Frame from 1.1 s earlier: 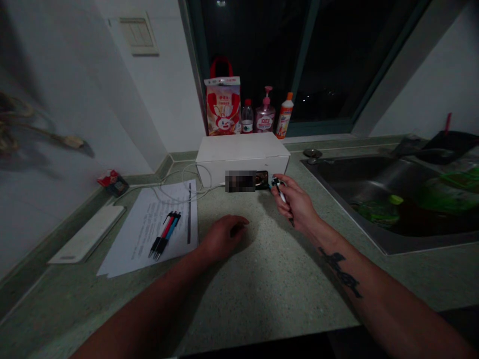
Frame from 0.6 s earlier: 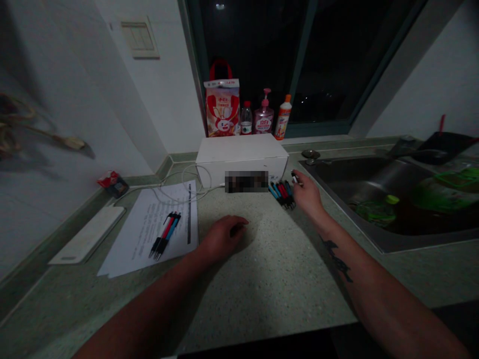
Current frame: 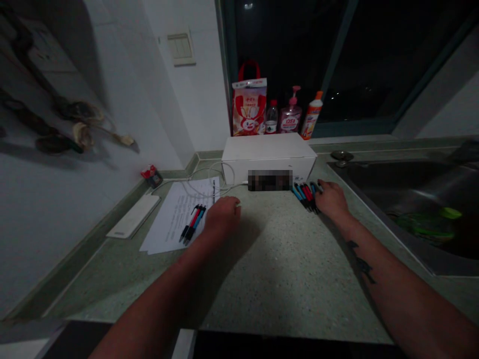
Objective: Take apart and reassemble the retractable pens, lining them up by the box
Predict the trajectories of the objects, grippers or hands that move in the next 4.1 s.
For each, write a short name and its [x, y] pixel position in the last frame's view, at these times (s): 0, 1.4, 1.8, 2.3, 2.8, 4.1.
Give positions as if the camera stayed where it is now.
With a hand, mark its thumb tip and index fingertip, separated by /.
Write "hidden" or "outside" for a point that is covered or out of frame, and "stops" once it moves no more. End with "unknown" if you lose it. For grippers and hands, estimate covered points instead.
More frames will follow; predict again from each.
white and black retractable pen: [318, 188] [324, 198] stops
blue retractable pen: [195, 226] [267, 207] [266, 208] [265, 209] [265, 212] [265, 215]
left hand: [236, 207]/[238, 204] [253, 214]/[258, 209] [253, 211]/[258, 212] [253, 212]/[258, 209] [253, 213]/[259, 211] [256, 215]/[261, 213]
right hand: [318, 191]/[318, 180] [277, 198]/[278, 205] [273, 208]/[274, 205] [272, 209]/[270, 201] [270, 209]/[268, 210] [268, 214]/[264, 218]

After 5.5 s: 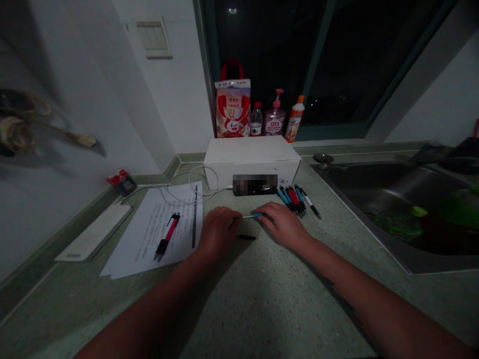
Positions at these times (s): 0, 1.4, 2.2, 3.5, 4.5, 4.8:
black pen grip section: [246, 237] [246, 237] [246, 237] [246, 237] [246, 234] [249, 225]
thin white pen refill: [246, 216] [252, 229] [252, 229] [249, 224] hidden hidden
left hand: [237, 219]/[241, 219] [236, 219]/[240, 217] [235, 223]/[241, 216] [232, 221]/[235, 224] [246, 239]/[245, 238] [244, 230]/[249, 228]
right hand: [259, 216]/[254, 215] [260, 213]/[254, 209] [257, 217]/[254, 213] [264, 224]/[263, 226] [251, 233]/[254, 232] [253, 226]/[252, 228]

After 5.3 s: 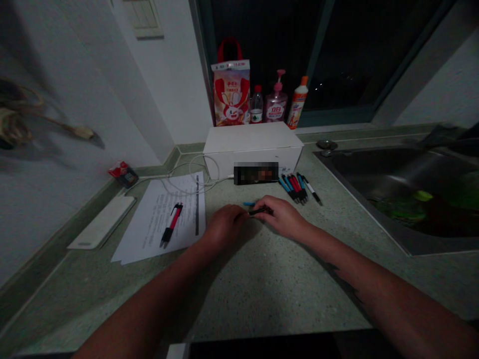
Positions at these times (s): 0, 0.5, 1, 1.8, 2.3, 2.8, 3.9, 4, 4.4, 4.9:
black pen grip section: [255, 211] [257, 210] [258, 212] [260, 222] [261, 225] [263, 223] [260, 215] [260, 215] [259, 211] [259, 211]
left hand: [244, 216]/[246, 219] [244, 215]/[247, 215] [246, 216]/[249, 215] [220, 212]/[230, 212] [225, 216]/[234, 219] [231, 219]/[236, 218] [245, 215]/[249, 214] [246, 214]/[249, 213] [246, 215]/[245, 213] [251, 213]/[249, 210]
right hand: [256, 215]/[253, 212] [253, 214]/[250, 209] [254, 216]/[251, 213] [254, 229]/[247, 225] [255, 231]/[251, 224] [258, 226]/[258, 224] [257, 220]/[254, 217] [255, 219]/[254, 217] [254, 216]/[254, 213] [255, 213]/[255, 211]

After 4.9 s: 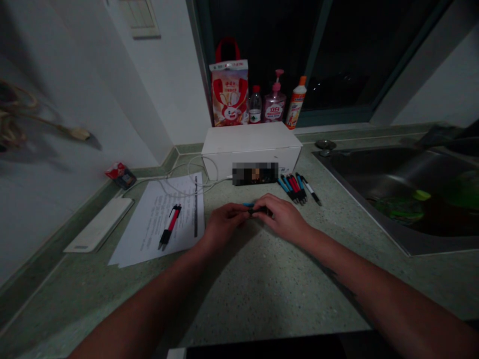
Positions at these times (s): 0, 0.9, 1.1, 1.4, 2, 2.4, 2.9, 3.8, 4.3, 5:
blue retractable pen: [249, 205] [249, 205] [249, 205] [249, 205] [249, 205] [249, 205] [249, 205] [252, 206] [250, 208] [268, 193]
black pen grip section: [258, 211] [254, 209] [255, 208] [254, 209] [257, 217] [262, 234] stops
left hand: [250, 214]/[248, 211] [247, 212]/[247, 210] [246, 211]/[246, 210] [247, 212]/[247, 211] [250, 221]/[252, 220] [247, 226]/[250, 225] [239, 218]/[243, 222] [233, 210]/[236, 213] [236, 208]/[239, 211] [242, 216]/[245, 219]
right hand: [254, 214]/[254, 211] [255, 210]/[255, 213] [254, 214]/[253, 205] [254, 214]/[253, 206] [255, 206]/[261, 218] [261, 217]/[260, 218] [261, 217]/[259, 218] [260, 208]/[259, 206] [258, 210]/[256, 209] [265, 197]/[264, 196]

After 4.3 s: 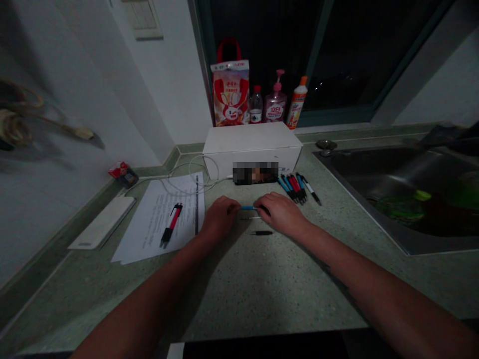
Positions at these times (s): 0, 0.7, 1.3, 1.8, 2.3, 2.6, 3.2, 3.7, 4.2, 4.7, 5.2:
blue retractable pen: [250, 207] [267, 192] [267, 192] [255, 198] [264, 195] [261, 197] [257, 203] [256, 207] stops
black pen grip section: [262, 232] [262, 232] [262, 232] [262, 232] [263, 234] [248, 212] [241, 206] [243, 208] hidden hidden hidden
thin white pen refill: [253, 217] [257, 219] [251, 194] [242, 198] [258, 190] [253, 195] [250, 203] hidden hidden hidden hidden
left hand: [236, 207]/[239, 210] [243, 215]/[245, 218] [235, 202]/[242, 200] [238, 205]/[239, 189] [263, 241]/[268, 235] [246, 215]/[251, 211] [240, 209]/[249, 205] [241, 210]/[247, 207] [242, 211]/[247, 209] [243, 214]/[248, 214] [240, 206]/[242, 206]
right hand: [259, 209]/[256, 209] [265, 197]/[264, 195] [269, 195]/[264, 191] [264, 204]/[251, 190] [265, 197]/[256, 189] [267, 200]/[256, 194] [262, 206]/[250, 202] [255, 212]/[250, 207] [255, 210]/[252, 210] [254, 212]/[252, 215] [255, 209]/[253, 210]

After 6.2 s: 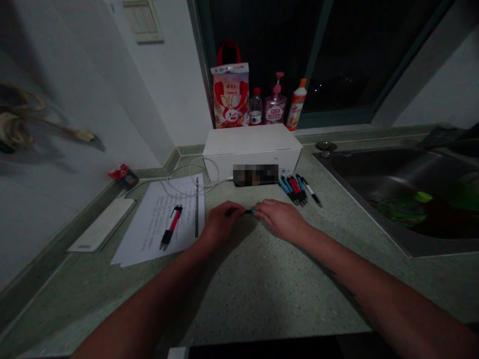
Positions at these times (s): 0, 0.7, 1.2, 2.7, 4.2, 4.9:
blue retractable pen: [255, 211] [253, 206] [262, 207] [262, 207] [300, 180] [309, 191]
red retractable pen: [173, 226] [173, 226] [173, 226] [173, 226] hidden [249, 216]
left hand: [241, 210]/[242, 212] [238, 209]/[237, 206] [256, 233]/[255, 232] [257, 236]/[257, 235] [180, 214]/[176, 213] [245, 221]/[249, 217]
right hand: [254, 213]/[253, 214] [258, 205]/[256, 199] [260, 195]/[264, 184] [259, 198]/[261, 185] [301, 182]/[298, 177] [251, 219]/[247, 218]

